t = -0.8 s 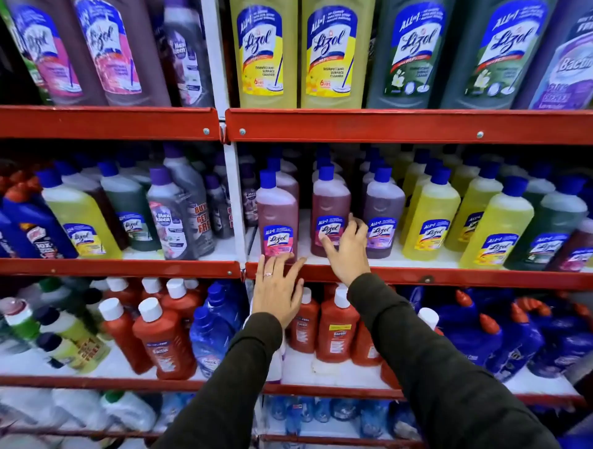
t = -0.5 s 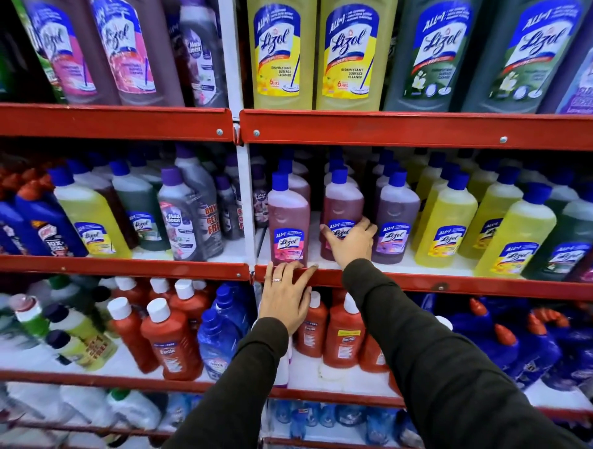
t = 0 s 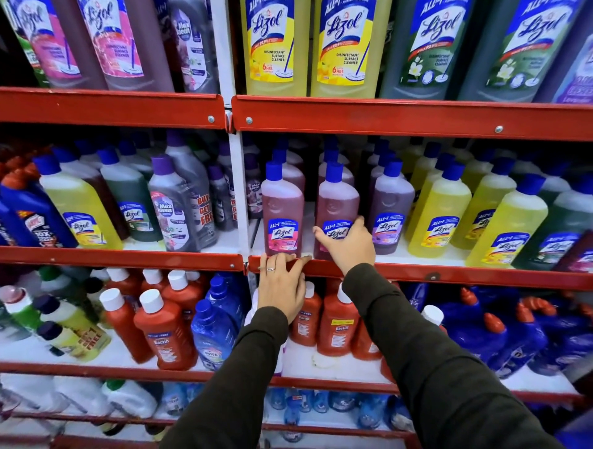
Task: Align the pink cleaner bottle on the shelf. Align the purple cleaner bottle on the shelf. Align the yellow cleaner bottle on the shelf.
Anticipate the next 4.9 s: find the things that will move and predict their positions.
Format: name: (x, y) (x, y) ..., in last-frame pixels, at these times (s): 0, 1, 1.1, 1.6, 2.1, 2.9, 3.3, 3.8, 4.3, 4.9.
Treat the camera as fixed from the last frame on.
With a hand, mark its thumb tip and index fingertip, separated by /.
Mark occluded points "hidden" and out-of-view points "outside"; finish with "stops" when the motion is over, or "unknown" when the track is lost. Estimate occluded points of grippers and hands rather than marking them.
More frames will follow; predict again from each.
yellow Lizol cleaner bottle with blue cap: (440, 214) (440, 214) (440, 214) (440, 214) (440, 214) (450, 220) (448, 221) (465, 220) (453, 220) (451, 221)
left hand: (300, 276)/(302, 259) (299, 275)/(301, 260) (300, 275)/(301, 261) (301, 276)/(298, 263) (303, 279)/(298, 265) (303, 278)/(297, 264) (321, 272)/(308, 257) (480, 236)/(448, 213) (462, 235)/(436, 215) (401, 228)/(376, 213)
right hand: (314, 228)/(348, 225) (363, 219)/(400, 217) (364, 220)/(399, 218) (368, 232)/(403, 225) (425, 221)/(464, 222) (425, 230)/(456, 231) (430, 230)/(463, 226) (481, 232)/(475, 223) (476, 233)/(466, 224) (445, 224)/(418, 213)

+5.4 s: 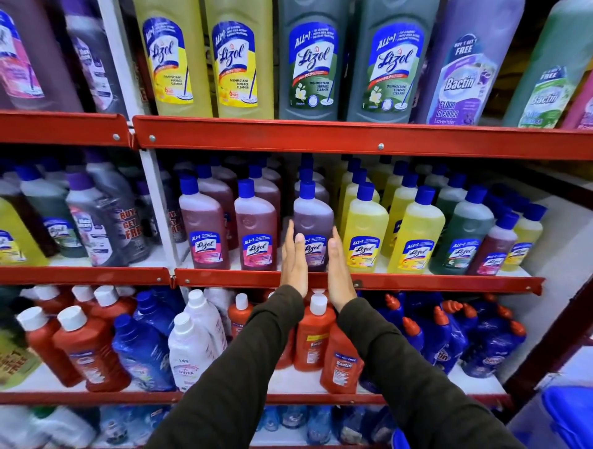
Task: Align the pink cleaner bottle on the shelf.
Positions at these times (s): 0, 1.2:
left hand: (301, 233)/(292, 219) (242, 233)/(235, 220)
right hand: (328, 236)/(333, 226) (265, 230)/(270, 229)

